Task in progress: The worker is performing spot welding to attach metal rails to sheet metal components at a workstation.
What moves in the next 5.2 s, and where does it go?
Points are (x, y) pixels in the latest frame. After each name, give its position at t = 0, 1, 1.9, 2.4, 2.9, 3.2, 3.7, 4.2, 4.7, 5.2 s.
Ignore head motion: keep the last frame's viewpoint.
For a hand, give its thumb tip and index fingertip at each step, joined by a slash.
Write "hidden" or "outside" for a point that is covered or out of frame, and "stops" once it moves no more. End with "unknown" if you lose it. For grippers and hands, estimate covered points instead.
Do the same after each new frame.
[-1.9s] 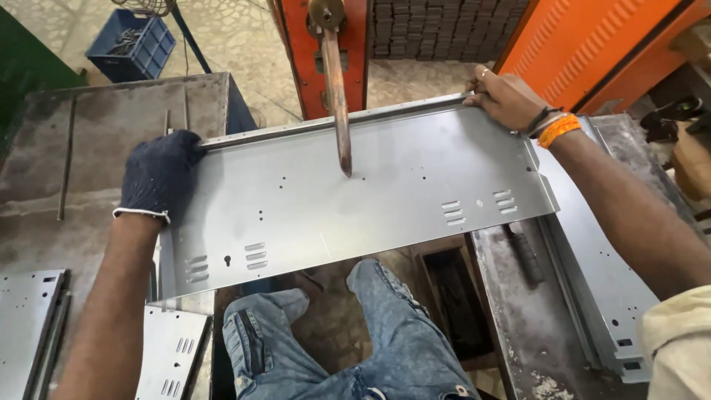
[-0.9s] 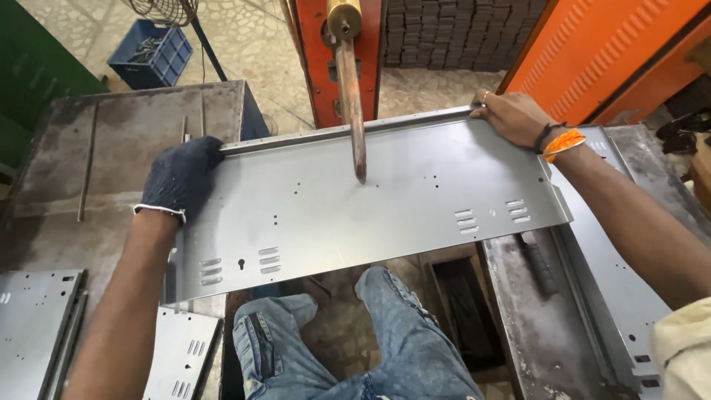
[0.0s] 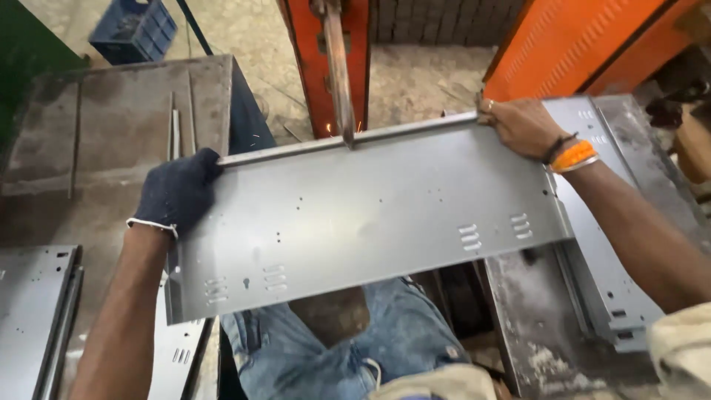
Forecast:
grey sheet metal panel with vents: (367, 213) (433, 213) (490, 202) (364, 214) (308, 221) (287, 233) (282, 226) (220, 240) (219, 250) (305, 305)
long square metal bar: (350, 139) (426, 137) (478, 129) (354, 138) (308, 139) (216, 160) (214, 163) (240, 163) (231, 173) (309, 240)
thin metal rail: (350, 144) (426, 144) (478, 136) (354, 144) (307, 146) (216, 165) (214, 170) (245, 169) (236, 178) (308, 244)
left hand: (211, 179)/(216, 169) (281, 160)/(283, 155) (324, 134)/(335, 142) (223, 147)/(222, 155) (259, 154)/(239, 126) (319, 152)/(292, 159) (316, 148)/(288, 158) (260, 169)/(229, 178) (254, 180)/(227, 185) (325, 253)/(292, 257)
right hand: (484, 121)/(488, 119) (466, 131)/(483, 130) (514, 143)/(541, 134) (443, 141)/(451, 131) (393, 134)/(409, 139) (374, 142)/(390, 144) (371, 139)/(381, 137) (384, 141)/(384, 134) (372, 137)/(374, 135) (426, 202)/(429, 196)

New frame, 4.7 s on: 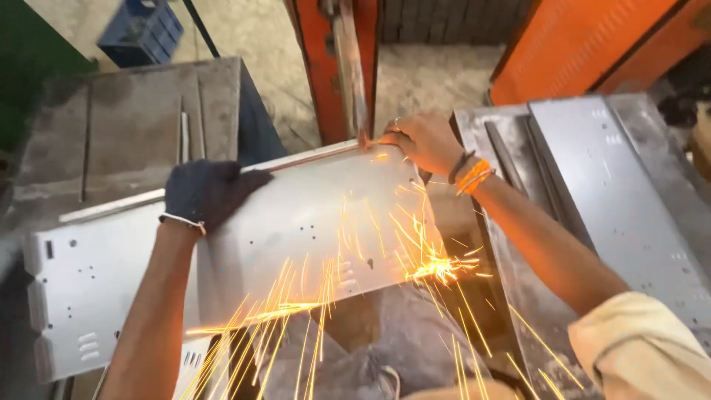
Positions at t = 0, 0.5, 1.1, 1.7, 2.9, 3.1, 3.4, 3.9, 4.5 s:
grey sheet metal panel with vents: (235, 250) (321, 303) (320, 316) (322, 325) outside outside outside stops
long square metal bar: (244, 171) (323, 237) (340, 251) (343, 259) (361, 275) (374, 276) (361, 278) (348, 272) (442, 247)
thin metal rail: (250, 176) (322, 242) (340, 255) (338, 266) hidden hidden hidden hidden hidden
left hand: (268, 178)/(240, 184) (339, 251)/(306, 255) (348, 282)/(325, 257) (345, 282)/(322, 263) outside outside (92, 395)/(59, 397) (187, 336)/(178, 342) (434, 241)/(442, 235)
right hand: (387, 132)/(388, 131) (441, 198)/(444, 191) (410, 254)/(408, 223) (362, 273)/(365, 244) (397, 288)/(398, 283) (406, 289)/(407, 285) (393, 291)/(395, 285) (386, 287)/(391, 279) (458, 277)/(472, 272)

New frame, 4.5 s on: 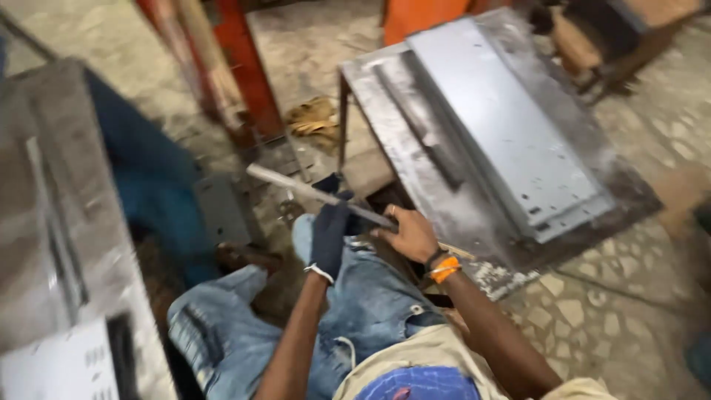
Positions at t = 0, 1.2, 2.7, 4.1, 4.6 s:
grey sheet metal panel with vents: (505, 120) (449, 145) (250, 146) (293, 133) (290, 145)
long square metal bar: (353, 209) (419, 145) (339, 65) (205, 68) (213, 68)
thin metal rail: hidden hidden hidden outside (46, 226)
thin dark metal strip: (35, 200) (35, 200) (35, 200) outside outside
left hand: (342, 206)/(350, 198) (493, 204)/(473, 189) (18, 212)/(32, 208) outside (64, 312)/(48, 319)
right hand: (376, 233)/(388, 224) (452, 178)/(457, 181) (374, 64)/(373, 53) (238, 57)/(243, 49) (246, 66)/(253, 55)

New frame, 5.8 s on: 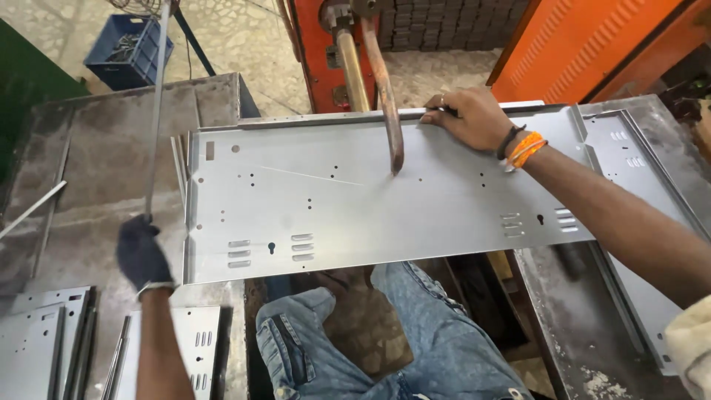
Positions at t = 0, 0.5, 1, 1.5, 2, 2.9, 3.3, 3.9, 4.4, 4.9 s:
grey sheet metal panel with vents: (394, 189) (398, 192) (397, 195) (408, 189) (405, 185) (407, 186) (406, 199) (409, 195) (412, 246) (414, 240)
long square metal bar: (394, 113) (385, 115) (386, 117) (385, 116) (379, 119) (381, 118) (387, 115) (389, 113) (393, 165) (389, 161)
thin metal rail: (158, 111) (230, 121) (349, 139) (369, 127) (375, 127) (381, 125) (388, 122) (391, 119) (395, 172) (390, 168)
right hand: (425, 117)/(428, 109) (414, 108)/(416, 100) (416, 105)/(418, 102) (423, 113)/(423, 103) (413, 117)/(423, 103) (415, 114)/(421, 104) (525, 88)/(523, 79) (538, 84)/(528, 77) (555, 132)/(543, 126) (549, 135)/(536, 124)

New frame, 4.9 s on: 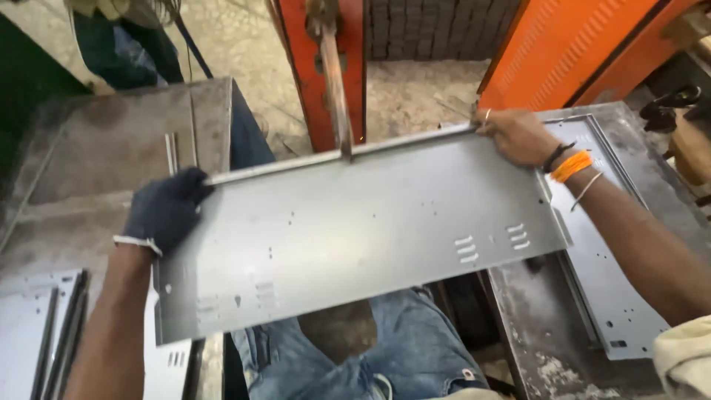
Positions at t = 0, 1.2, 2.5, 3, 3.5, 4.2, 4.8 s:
grey sheet metal panel with vents: (361, 224) (456, 211) (354, 224) (307, 226) (279, 253) (219, 263) (226, 275)
long square metal bar: (339, 153) (427, 140) (328, 148) (312, 149) (284, 167) (236, 179) (225, 191)
thin metal rail: (339, 159) (428, 147) (328, 154) (312, 154) (285, 173) (242, 183) (231, 195)
left hand: (205, 188)/(202, 174) (303, 162)/(305, 145) (208, 184)/(205, 188) (305, 159)/(290, 160) (289, 176)/(263, 186) (243, 188)/(222, 195) (231, 205)/(206, 219)
right hand: (485, 132)/(475, 123) (467, 139)/(483, 138) (437, 123)/(445, 117) (406, 138)/(416, 136) (371, 150)/(378, 148) (373, 145)/(377, 134) (371, 150)/(374, 143)

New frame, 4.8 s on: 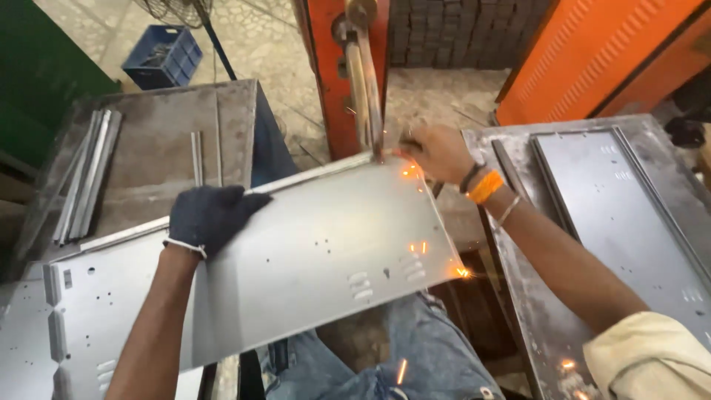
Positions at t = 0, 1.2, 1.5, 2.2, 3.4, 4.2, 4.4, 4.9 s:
grey sheet metal panel with vents: (256, 272) (341, 325) (339, 333) (340, 330) outside outside hidden hidden
grey sheet metal panel with vents: (622, 222) (622, 222) (622, 222) (622, 222) (622, 222) (622, 222) (621, 244) (595, 233)
long square metal bar: (261, 190) (351, 274) (351, 280) (358, 278) (331, 287) (582, 242) (598, 292) (591, 254)
thin metal rail: (267, 194) (351, 278) (351, 284) (358, 283) hidden hidden hidden hidden
left hand: (267, 204)/(241, 216) (358, 299)/(339, 283) (362, 304)/(341, 289) (360, 299)/(339, 284) outside/(68, 398) (500, 279)/(502, 271) (511, 292)/(513, 289) (584, 306)/(578, 299)
right hand: (403, 156)/(405, 150) (424, 276)/(419, 244) (411, 287)/(407, 256) (378, 289)/(383, 261) (376, 299)/(378, 302) (586, 271)/(597, 275) (596, 299)/(608, 293) (602, 285)/(615, 275)

